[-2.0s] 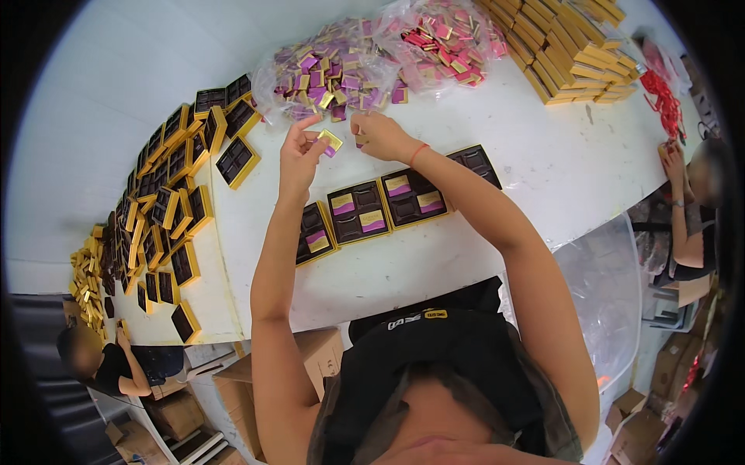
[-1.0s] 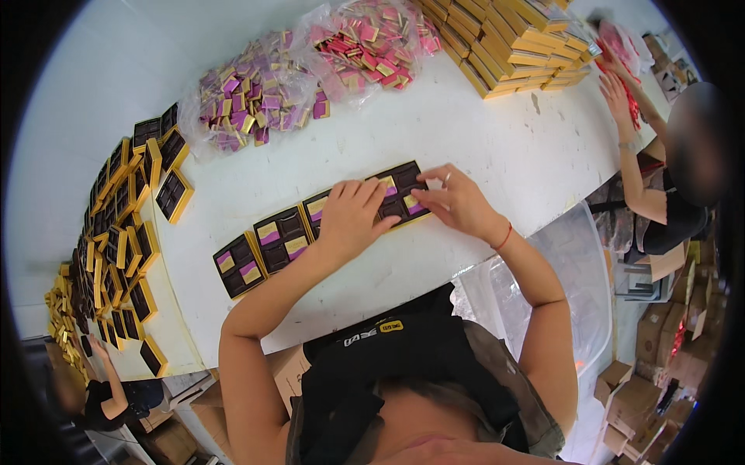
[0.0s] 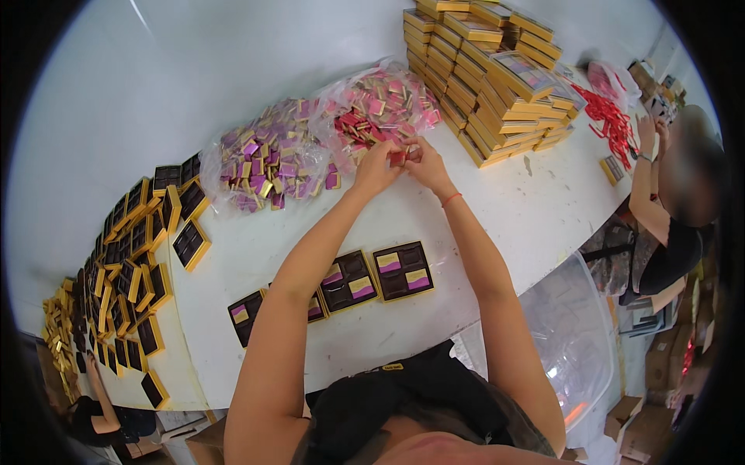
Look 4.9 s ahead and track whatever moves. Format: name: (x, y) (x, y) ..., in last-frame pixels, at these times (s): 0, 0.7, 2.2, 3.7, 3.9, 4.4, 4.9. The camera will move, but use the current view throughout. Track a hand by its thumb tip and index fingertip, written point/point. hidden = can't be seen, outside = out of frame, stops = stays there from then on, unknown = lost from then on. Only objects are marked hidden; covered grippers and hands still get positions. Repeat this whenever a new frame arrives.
pink and gold chocolate: (396, 158) (232, 311) (233, 327) (240, 361) (239, 342) (258, 335) (245, 337)
pink and gold chocolate: (412, 152) (265, 280) (263, 290) (267, 308) stops
pink and gold chocolate: hidden (283, 266) (280, 284) hidden hidden (294, 295) (297, 320)
left hand: (399, 170)/(396, 153) (241, 311)/(239, 296) (239, 320)/(240, 317) (249, 367)/(239, 350) (253, 350)/(238, 332) (264, 351)/(258, 329) (288, 330)/(281, 316)
right hand: (401, 163)/(404, 144) (271, 277)/(262, 276) (268, 292)/(255, 283) (270, 307)/(275, 300) (269, 319)/(263, 303) (289, 262)/(265, 284) (294, 335)/(262, 285)

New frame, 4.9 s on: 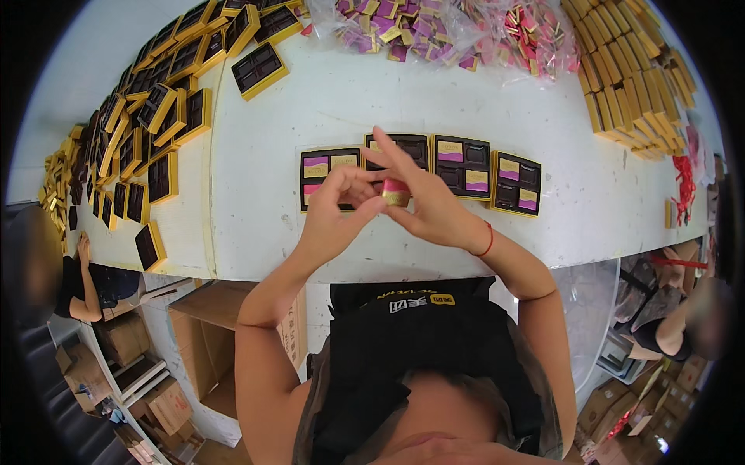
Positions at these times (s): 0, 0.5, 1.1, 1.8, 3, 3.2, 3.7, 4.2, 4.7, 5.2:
pink and gold chocolate: (396, 192) (383, 179) (384, 172) (384, 175) (380, 178) stops
pink and gold chocolate: hidden hidden (527, 63) (476, 115) (408, 153) (410, 152) (417, 154) stops
pink and gold chocolate: hidden hidden hidden hidden hidden hidden hidden (485, 54) (494, 62) (436, 135)
pink and gold chocolate: hidden hidden hidden hidden hidden hidden hidden (520, 57) (550, 108) (503, 142)
left hand: (375, 201)/(371, 180) (371, 178)/(370, 174) (369, 179)/(389, 155) (374, 176)/(367, 176) (387, 200)/(391, 171) (384, 201)/(392, 174) (490, 112)/(493, 106) (489, 71)/(487, 49) (502, 51)/(505, 47) (443, 121)/(452, 109)
right hand: (383, 209)/(376, 132) (477, 128)/(470, 114) (526, 74)/(524, 65) (485, 108)/(485, 104) (412, 155)/(406, 145) (422, 172)/(413, 155) (520, 59)/(519, 56) (514, 59)/(520, 54) (555, 117)/(557, 114) (505, 156)/(506, 129)

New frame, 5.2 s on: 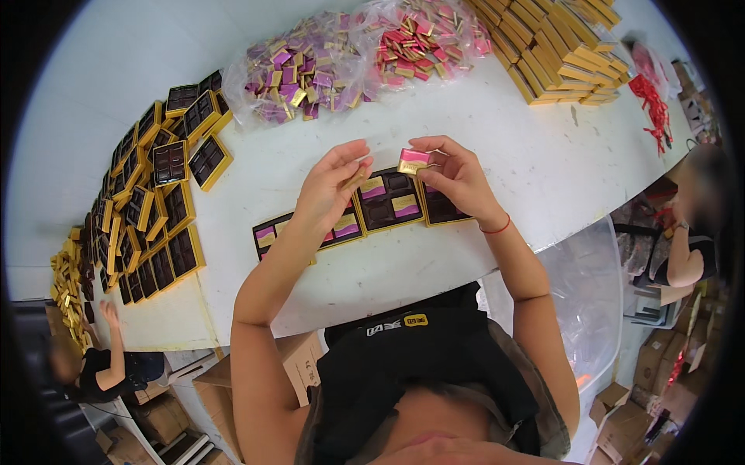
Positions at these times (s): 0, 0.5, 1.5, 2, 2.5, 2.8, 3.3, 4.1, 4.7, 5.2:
pink and gold chocolate: (355, 177) (350, 200) (375, 212) (381, 203) (377, 217) (381, 217) (381, 217) (381, 217) hidden hidden
pink and gold chocolate: (413, 160) (411, 173) (397, 184) stops
pink and gold chocolate: hidden hidden hidden hidden hidden hidden hidden (422, 81) (440, 204) (443, 213)
pink and gold chocolate: hidden hidden hidden hidden hidden hidden (437, 89) (457, 135) (484, 176) (477, 196)
left hand: (355, 162)/(364, 147) (356, 208)/(363, 193) (369, 221)/(374, 201) (365, 209)/(386, 201) (368, 243)/(383, 213) (382, 243)/(386, 211) (380, 208)/(384, 186) (420, 91)/(421, 78) (437, 215)/(438, 192) (438, 231)/(444, 201)
right hand: (421, 172)/(412, 147) (412, 170)/(410, 162) (416, 190)/(408, 180) (413, 196)/(401, 178) (412, 198)/(401, 183) (413, 75)/(412, 72) (439, 102)/(429, 81) (451, 143)/(451, 130) (483, 183)/(479, 171) (480, 209)/(479, 188)

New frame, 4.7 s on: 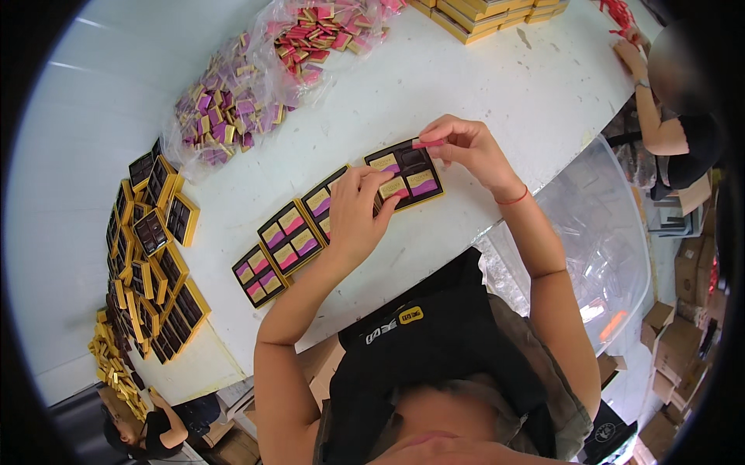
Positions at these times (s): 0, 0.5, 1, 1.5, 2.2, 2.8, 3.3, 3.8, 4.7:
pink and gold chocolate: (428, 143) (425, 169) (403, 167) hidden hidden hidden hidden hidden hidden
clear plastic lid: hidden hidden hidden hidden hidden (627, 201) (267, 239) (260, 275) (263, 274)
clear plastic lid: hidden hidden hidden hidden hidden (632, 197) (366, 126) (346, 166) (284, 273)
clear plastic lid: hidden hidden hidden hidden hidden (625, 208) (379, 134) (364, 169) (302, 270)
clear plastic lid: hidden hidden hidden hidden hidden (616, 226) (400, 159) (394, 208) (331, 301)
left hand: (394, 200)/(387, 177) (401, 216)/(394, 186) (403, 200)/(394, 155) (399, 211)/(387, 165) (323, 266)/(316, 244) (387, 258)/(385, 228) (301, 265)/(246, 216) (284, 302)/(246, 251) (301, 290)/(259, 244)
right hand: (430, 152)/(420, 141) (436, 181)/(424, 160) (418, 188)/(403, 167) (548, 194)/(551, 207) (566, 217)/(568, 224) (645, 204)/(617, 156) (382, 105)/(363, 102) (371, 153)/(351, 136) (308, 259)/(295, 241)

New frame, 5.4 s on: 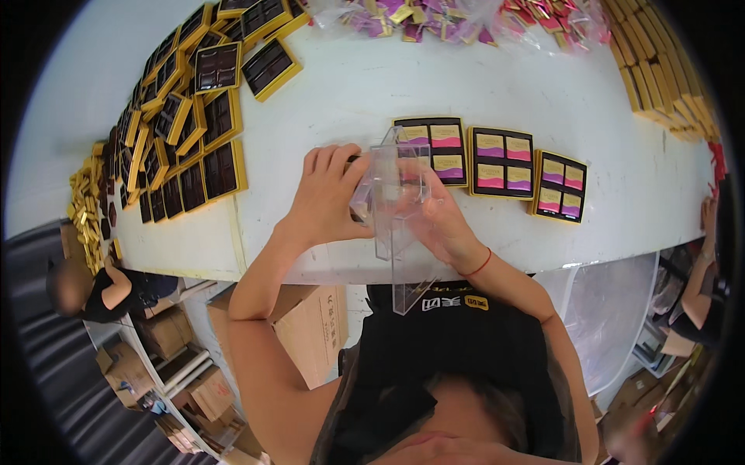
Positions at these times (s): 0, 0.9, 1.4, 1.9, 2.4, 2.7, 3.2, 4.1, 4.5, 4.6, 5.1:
gold four-slot chocolate box: (361, 195) (349, 190) (341, 202) stops
gold four-slot chocolate box: (431, 152) (431, 152) (431, 152) (431, 152) (433, 155) (425, 153) (394, 149) stops
gold four-slot chocolate box: (503, 163) (503, 163) (503, 163) (503, 163) (503, 163) (503, 163) (503, 163) (499, 165) (490, 167) (490, 168) (474, 168)
clear plastic lid: (361, 194) (349, 188) (341, 202) stops
clear plastic lid: (390, 192) (361, 194) (435, 233) (417, 222) (430, 155) (423, 153) (394, 149) stops
clear plastic lid: (398, 203) (364, 210) (445, 247) (466, 227) (497, 240) (504, 241) (483, 237) (495, 164) (488, 167) (488, 167) (474, 168)
clear plastic lid: (413, 256) (384, 265) (466, 298) (476, 280) (502, 293) (508, 290) (496, 290) (532, 336) (554, 314) (580, 246) (551, 188)
left hand: (368, 224)/(373, 154) (374, 189)/(355, 157) (403, 295)/(436, 157) (445, 270)/(396, 123) (421, 190)/(459, 112) (429, 191)/(446, 109) (421, 248)/(464, 153) (491, 202)/(513, 126) (487, 206)/(508, 128) (487, 207)/(505, 128) (521, 231)/(542, 143)
right hand: (422, 203)/(398, 163) (388, 229)/(378, 168) (466, 252)/(442, 185) (497, 225)/(476, 190) (524, 246)/(513, 211) (538, 249)/(515, 211) (517, 260)/(498, 214) (548, 366)/(507, 316) (563, 309)/(549, 271) (597, 239)/(588, 224) (580, 186)/(585, 161)

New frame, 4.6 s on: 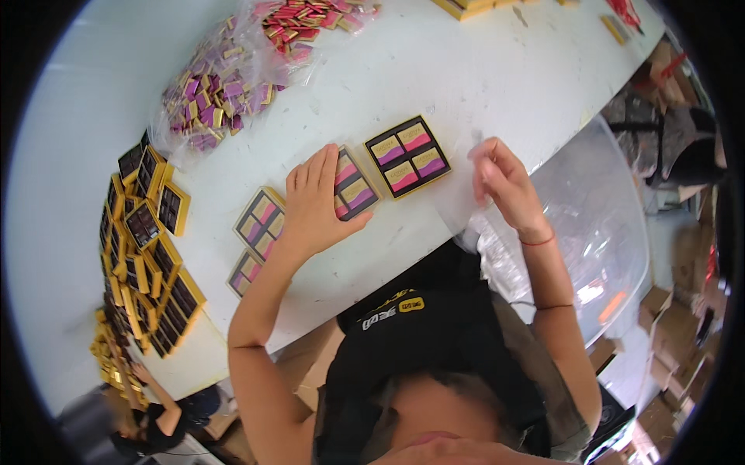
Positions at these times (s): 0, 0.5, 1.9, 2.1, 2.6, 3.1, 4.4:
gold four-slot chocolate box: (248, 274) (248, 274) (248, 274) (248, 274) (248, 274) (242, 303) (496, 16)
gold four-slot chocolate box: (263, 222) (263, 222) (263, 222) (263, 222) (270, 213) (240, 300) (500, 14)
gold four-slot chocolate box: (345, 185) (332, 195) (352, 192) (322, 185) (273, 202) (238, 298) (498, 11)
gold four-slot chocolate box: (407, 157) (411, 160) (336, 196) (294, 199) (250, 217) (232, 298) (512, 6)
clear plastic lid: (345, 185) (332, 195) hidden hidden hidden hidden hidden
clear plastic lid: (466, 192) (418, 158) (347, 188) (312, 184) (262, 204) (229, 301) (505, 7)
left hand: (365, 217)/(331, 147) (409, 216)/(367, 133) (343, 233)/(323, 168) (309, 231)/(272, 168) (277, 249)/(213, 202) (239, 335)/(234, 293) outside/(488, 2)
right hand: (474, 174)/(467, 164) (439, 135)/(433, 108) (368, 185)/(357, 141) (328, 183)/(315, 133) (282, 201)/(272, 192) (249, 307)/(250, 254) (531, 20)/(532, 24)

